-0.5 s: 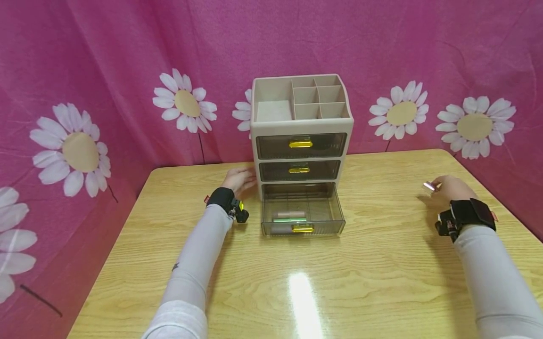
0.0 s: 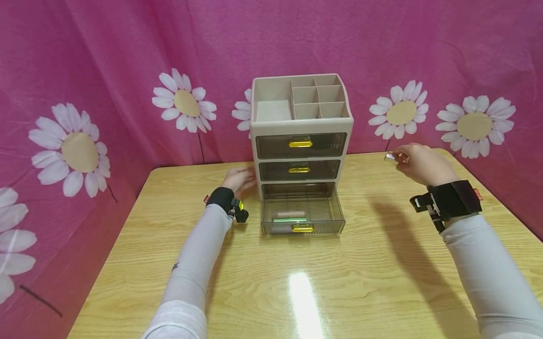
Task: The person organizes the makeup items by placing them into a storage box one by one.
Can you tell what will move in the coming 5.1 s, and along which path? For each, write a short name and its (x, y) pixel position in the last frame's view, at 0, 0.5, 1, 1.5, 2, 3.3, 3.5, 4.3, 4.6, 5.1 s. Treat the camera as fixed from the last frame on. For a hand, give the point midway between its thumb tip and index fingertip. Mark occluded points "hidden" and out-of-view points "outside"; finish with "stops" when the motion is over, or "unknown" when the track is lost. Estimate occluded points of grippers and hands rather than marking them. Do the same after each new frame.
shiny rose-gold lipstick tube: (395, 158) (335, 164) (296, 183) (283, 198) (282, 204) stops
right hand: (392, 164) (338, 167) (305, 184) (292, 196) (291, 201) (279, 199) (278, 197) (304, 225) (306, 229) (306, 229)

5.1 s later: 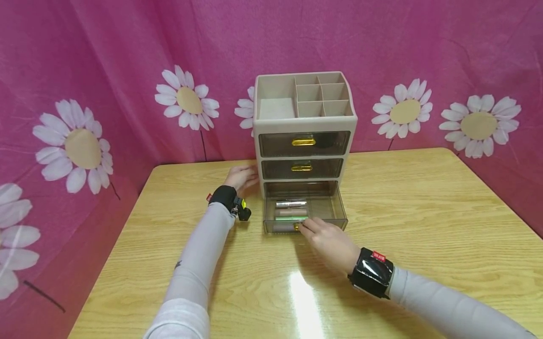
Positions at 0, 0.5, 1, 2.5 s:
translucent drawer with gold handle: (305, 212) (304, 211) (303, 199) hidden
right hand: (309, 228) (309, 225) (307, 209) unknown

